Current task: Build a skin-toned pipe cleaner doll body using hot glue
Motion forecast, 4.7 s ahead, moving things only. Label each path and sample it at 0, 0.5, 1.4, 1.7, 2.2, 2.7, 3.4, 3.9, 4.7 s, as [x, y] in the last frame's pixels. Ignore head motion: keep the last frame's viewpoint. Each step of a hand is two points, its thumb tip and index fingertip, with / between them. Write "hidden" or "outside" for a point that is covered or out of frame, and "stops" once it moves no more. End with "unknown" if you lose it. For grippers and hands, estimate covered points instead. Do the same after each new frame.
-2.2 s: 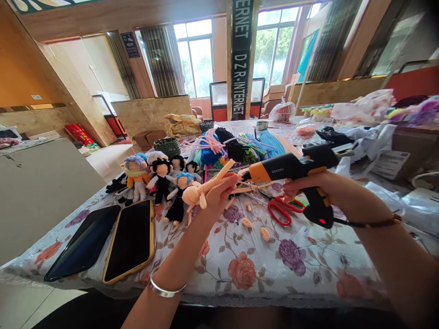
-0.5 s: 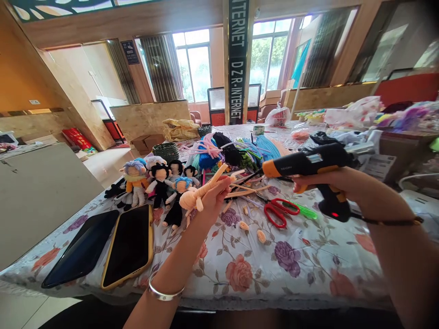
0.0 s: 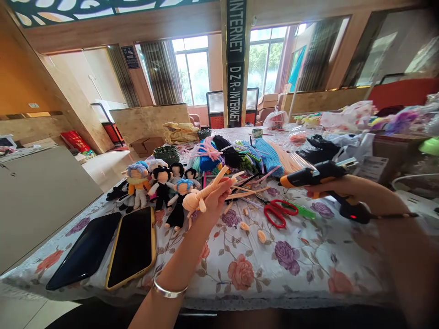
left hand: [232, 181]/[228, 182] [239, 187]/[235, 186] [244, 188]/[238, 187] [240, 185]/[235, 183] [238, 184]/[235, 182] [238, 184]/[234, 181] [242, 186]/[239, 184] [248, 192]/[244, 190] [249, 198]/[244, 194]

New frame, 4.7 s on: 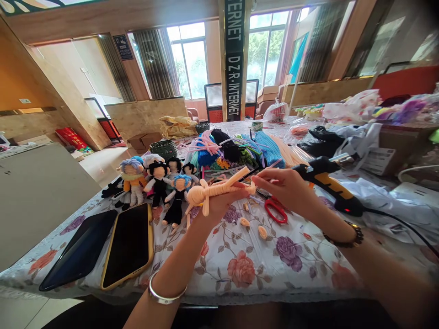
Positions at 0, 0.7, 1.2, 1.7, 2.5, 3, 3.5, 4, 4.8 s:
left hand: [249, 193]/[244, 188] [250, 192]/[248, 188] [253, 193]/[250, 191] [247, 189]/[245, 186] [240, 185]/[237, 180] [244, 182]/[238, 179] [244, 181]/[238, 179] [244, 183]/[239, 180] [247, 187]/[241, 181]
right hand: [252, 179]/[253, 187] [264, 180]/[259, 183] [260, 182]/[257, 186] [253, 181]/[253, 186] [254, 184]/[252, 185] [248, 184]/[248, 192] [250, 187]/[245, 192] [252, 189]/[252, 195] [252, 181]/[247, 183]

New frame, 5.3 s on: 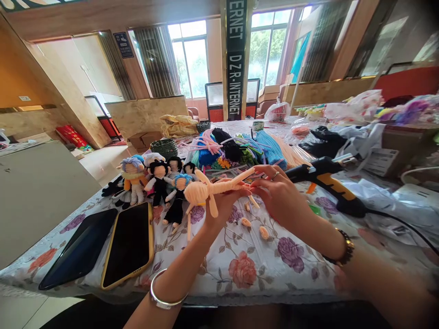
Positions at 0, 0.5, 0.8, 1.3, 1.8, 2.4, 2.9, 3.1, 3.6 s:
skin-toned pipe cleaner doll body: [215, 188] [214, 182] [217, 180] [218, 180] [220, 171] [227, 173] [225, 179] [225, 179] [223, 183]
left hand: [250, 190]/[244, 186] [254, 195]/[247, 194] [254, 202]/[246, 202] [250, 202]/[244, 205] [249, 198]/[243, 195] [203, 211]/[196, 196] [143, 268]/[125, 242] [122, 279]/[109, 248] [117, 298]/[116, 268]
right hand: [253, 185]/[249, 192] [250, 197]/[246, 198] [250, 210]/[248, 215] [246, 214]/[248, 221] [246, 202]/[247, 214] [248, 190]/[244, 198] [244, 194]/[244, 202] [243, 194]/[245, 201] [242, 196]/[243, 204]

